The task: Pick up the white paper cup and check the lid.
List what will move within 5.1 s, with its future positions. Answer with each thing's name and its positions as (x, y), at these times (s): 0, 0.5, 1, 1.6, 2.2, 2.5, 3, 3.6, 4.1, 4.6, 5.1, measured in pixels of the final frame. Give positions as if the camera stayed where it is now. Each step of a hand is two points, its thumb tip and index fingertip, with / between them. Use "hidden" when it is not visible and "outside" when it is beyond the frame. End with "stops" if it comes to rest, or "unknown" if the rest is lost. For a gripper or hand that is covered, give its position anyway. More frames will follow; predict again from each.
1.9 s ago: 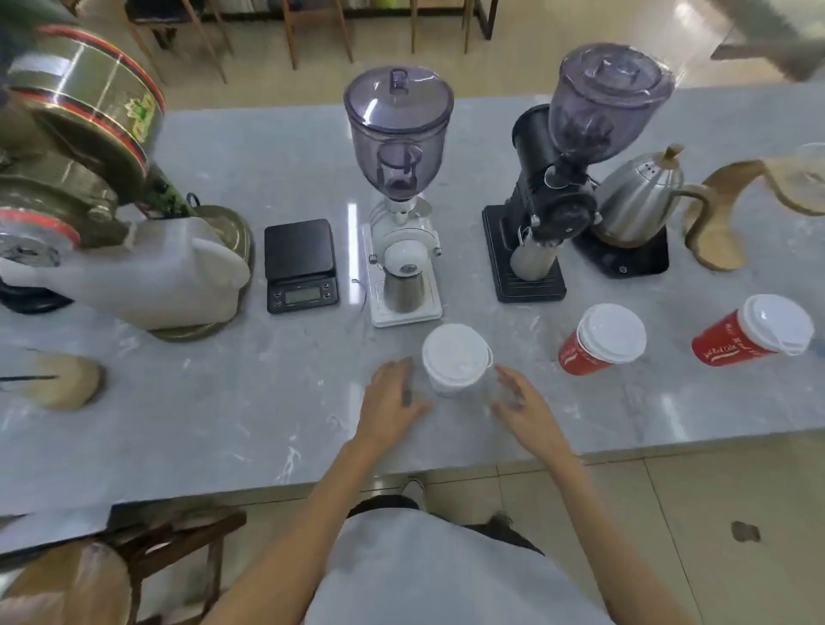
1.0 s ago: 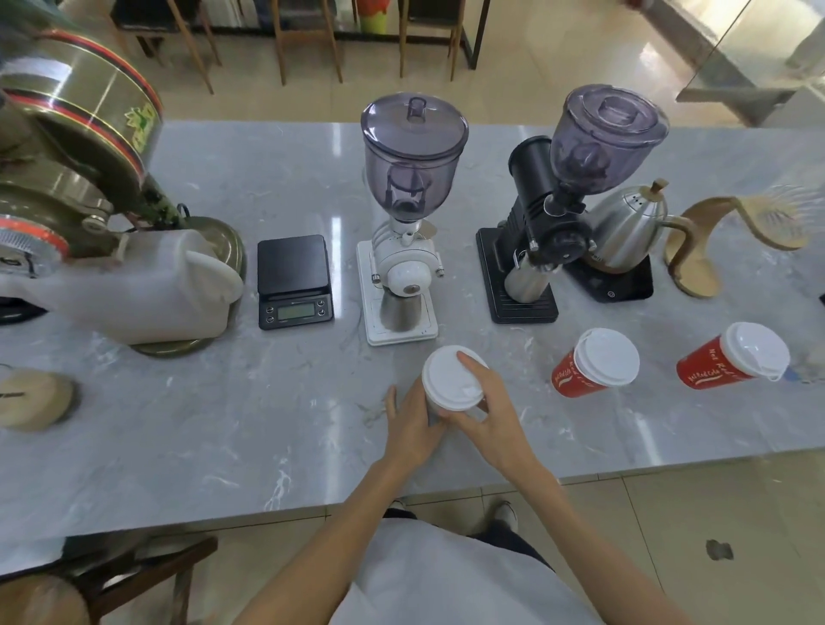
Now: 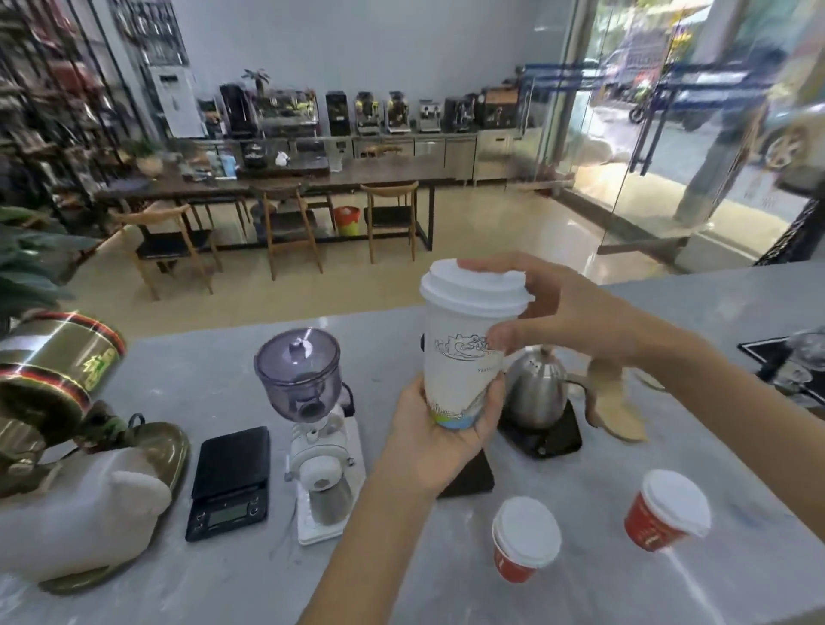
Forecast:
white paper cup with lid: (468, 341) (652, 177) (643, 182) (649, 155) (631, 154) (642, 150) (640, 160) (681, 166) (683, 187) (577, 244) (370, 477)
right hand: (487, 343)/(463, 265) (701, 45)/(632, 80) (692, 108)/(660, 75) (711, 87)/(674, 42) (676, 96)/(659, 47) (697, 88)/(677, 47) (764, 39)/(667, 54) (748, 98)/(694, 53) (791, 68)/(688, 74) (595, 228)/(564, 160) (366, 522)/(341, 420)

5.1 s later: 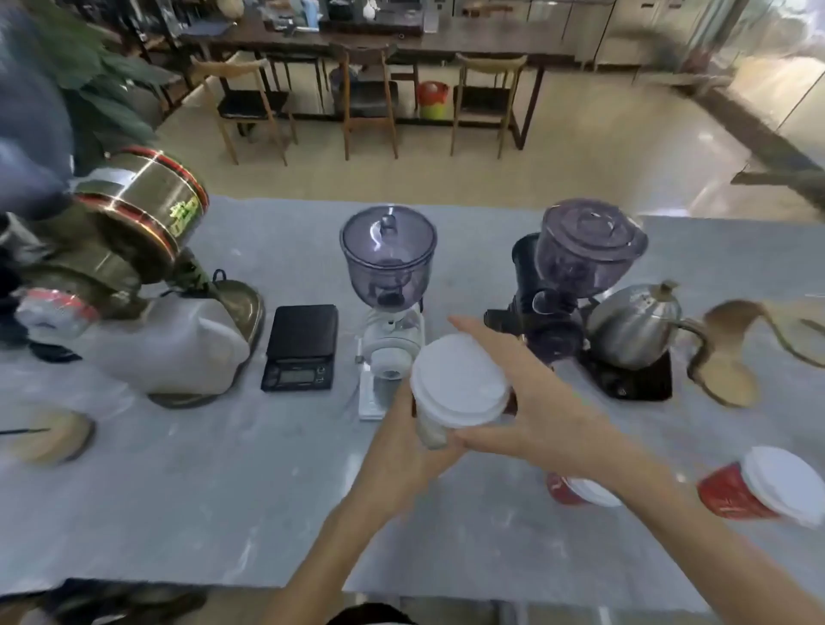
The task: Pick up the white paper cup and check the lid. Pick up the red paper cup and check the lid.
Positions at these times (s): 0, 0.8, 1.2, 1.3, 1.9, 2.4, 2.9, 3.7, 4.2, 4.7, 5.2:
white paper cup with lid: (456, 389) (409, 453) (410, 454) (410, 454) (410, 454) (410, 454) hidden hidden hidden hidden hidden
red paper cup with lid: (580, 490) (580, 490) (580, 490) (580, 490) (580, 469) (611, 441) outside outside outside outside outside
left hand: (480, 426)/(444, 353) (420, 464)/(415, 433) (397, 514)/(391, 505) (406, 530)/(408, 535) (600, 494)/(593, 449) (632, 482)/(591, 424) outside outside outside outside outside
right hand: (448, 435)/(442, 323) (390, 488)/(413, 422) (432, 487)/(453, 425) (480, 490)/(477, 463) (572, 502)/(584, 431) (627, 461)/(596, 390) outside outside outside unknown

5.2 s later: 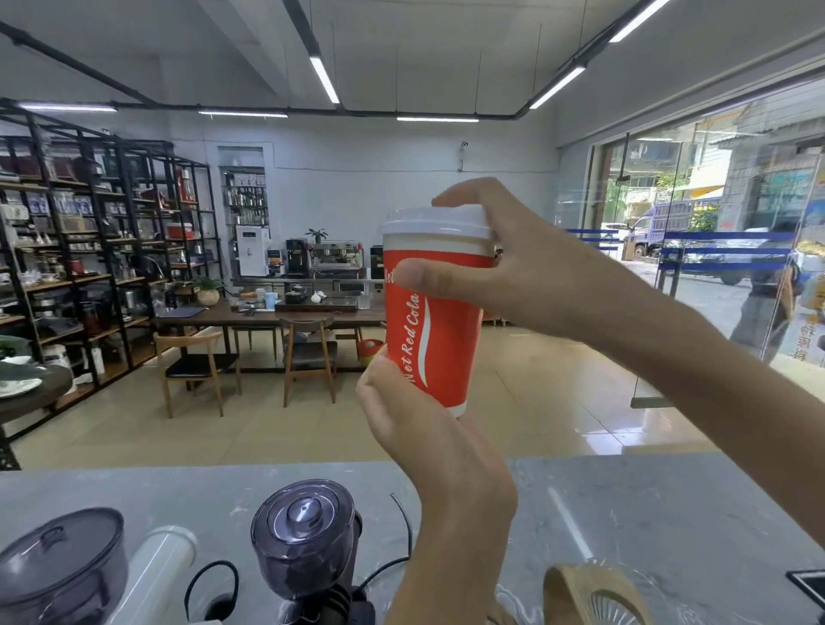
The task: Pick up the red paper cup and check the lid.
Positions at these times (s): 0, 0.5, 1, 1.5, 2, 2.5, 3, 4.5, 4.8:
red paper cup with lid: (436, 312) (460, 315) (467, 328) (476, 317) (474, 323) (441, 329) (469, 323) outside outside
left hand: (390, 357)/(404, 342) (430, 324)/(505, 330) (435, 343)/(472, 333) (445, 345)/(486, 333) unknown
right hand: (410, 265)/(426, 192) (468, 269)/(463, 209) (464, 304)/(460, 187) (455, 261)/(467, 204) (495, 264)/(468, 211) (420, 278)/(443, 199) (479, 291)/(478, 222) outside outside

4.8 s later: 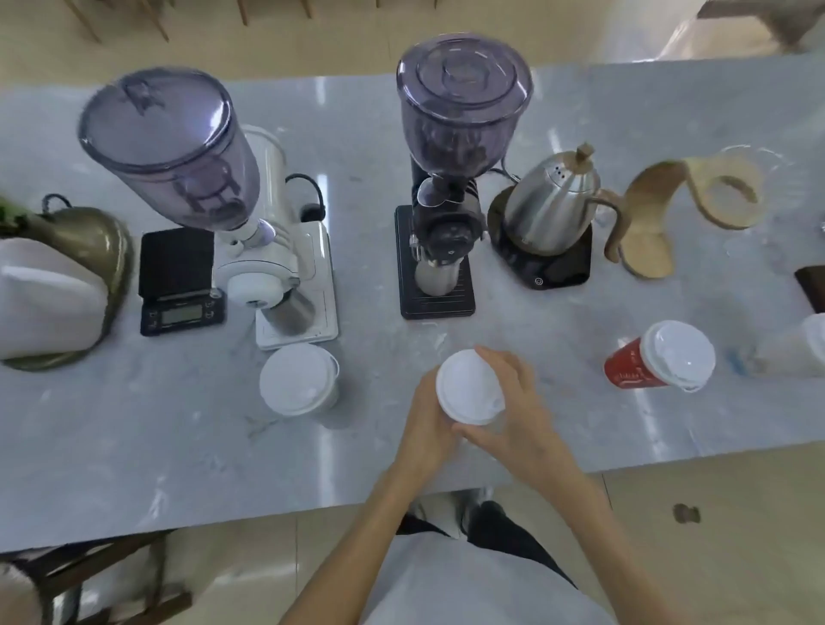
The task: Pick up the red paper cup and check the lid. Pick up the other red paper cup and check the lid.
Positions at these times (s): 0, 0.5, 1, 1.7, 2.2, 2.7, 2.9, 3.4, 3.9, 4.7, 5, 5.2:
red paper cup with lid: (469, 389) (458, 356) (459, 360) (468, 358) stops
red paper cup with lid: (659, 358) (659, 358) (659, 358) (658, 355) (760, 288) outside outside hidden hidden outside outside hidden
left hand: (486, 386)/(483, 361) (472, 375)/(456, 331) (478, 389)/(460, 341) (668, 383)/(635, 336) (767, 317)/(688, 271) outside outside unknown
right hand: (456, 426)/(477, 349) (448, 392)/(466, 323) (451, 402)/(465, 320) (657, 398)/(655, 321) (793, 306)/(776, 221) outside unknown

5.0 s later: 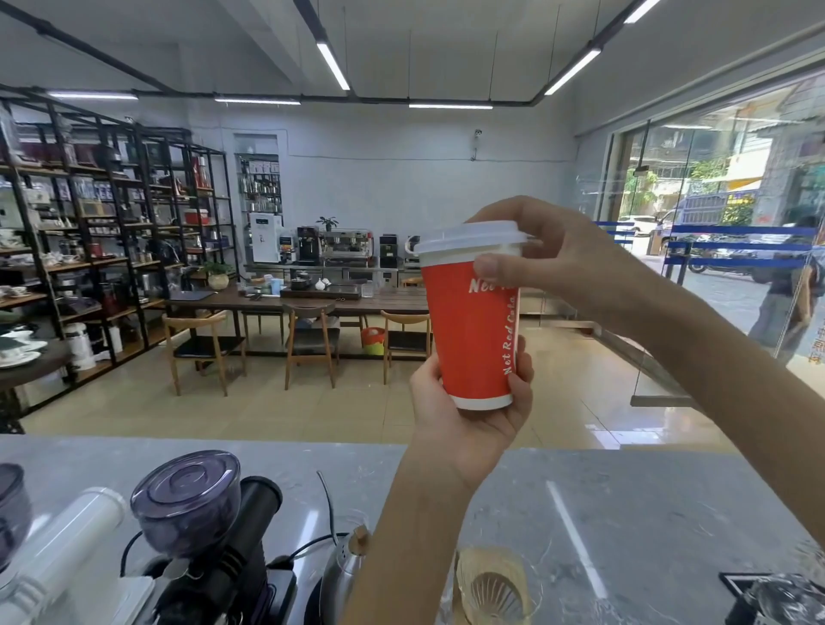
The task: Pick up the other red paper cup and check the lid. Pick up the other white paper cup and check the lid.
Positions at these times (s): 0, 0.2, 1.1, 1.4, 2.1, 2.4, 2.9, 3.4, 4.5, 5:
red paper cup with lid: (474, 316) (494, 310) (483, 326) (458, 362) outside outside outside outside outside hidden
white paper cup with lid: outside outside outside outside outside outside outside outside (630, 461) (632, 264)
right hand: (480, 260)/(471, 226) (516, 243)/(483, 221) (489, 268)/(470, 241) (475, 321)/(451, 251) outside outside outside outside (685, 451)/(634, 372) (678, 201)/(635, 186)

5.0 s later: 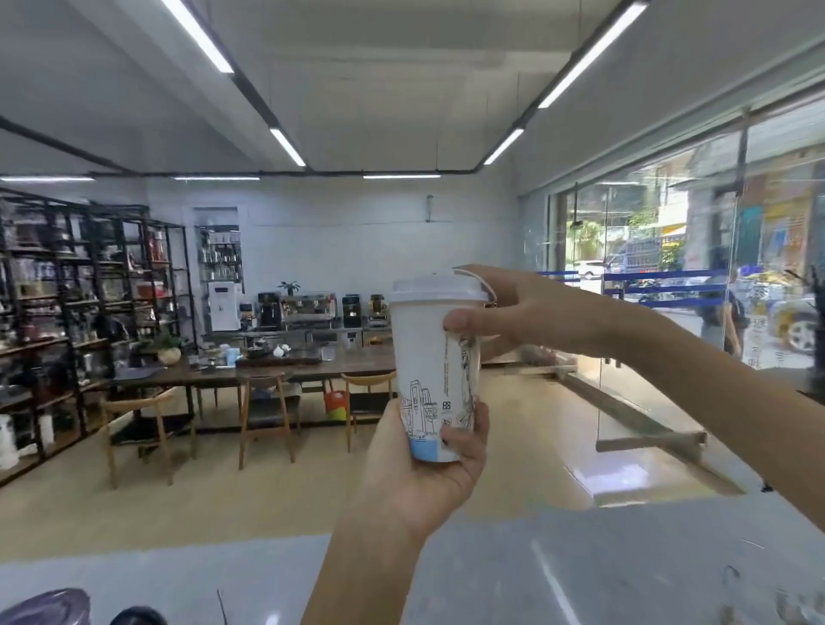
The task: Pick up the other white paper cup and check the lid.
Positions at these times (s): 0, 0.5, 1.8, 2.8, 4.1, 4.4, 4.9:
white paper cup with lid: (437, 369) (437, 360) (398, 321) (411, 351) (459, 499) outside outside
left hand: (428, 383)/(468, 378) (417, 385)/(446, 368) (379, 360)/(400, 341) (379, 401)/(388, 372) (468, 556)/(447, 498) outside outside
right hand: (448, 318)/(428, 299) (400, 293)/(431, 283) (355, 277)/(400, 231) (379, 304)/(422, 265) (443, 501)/(457, 423) outside outside

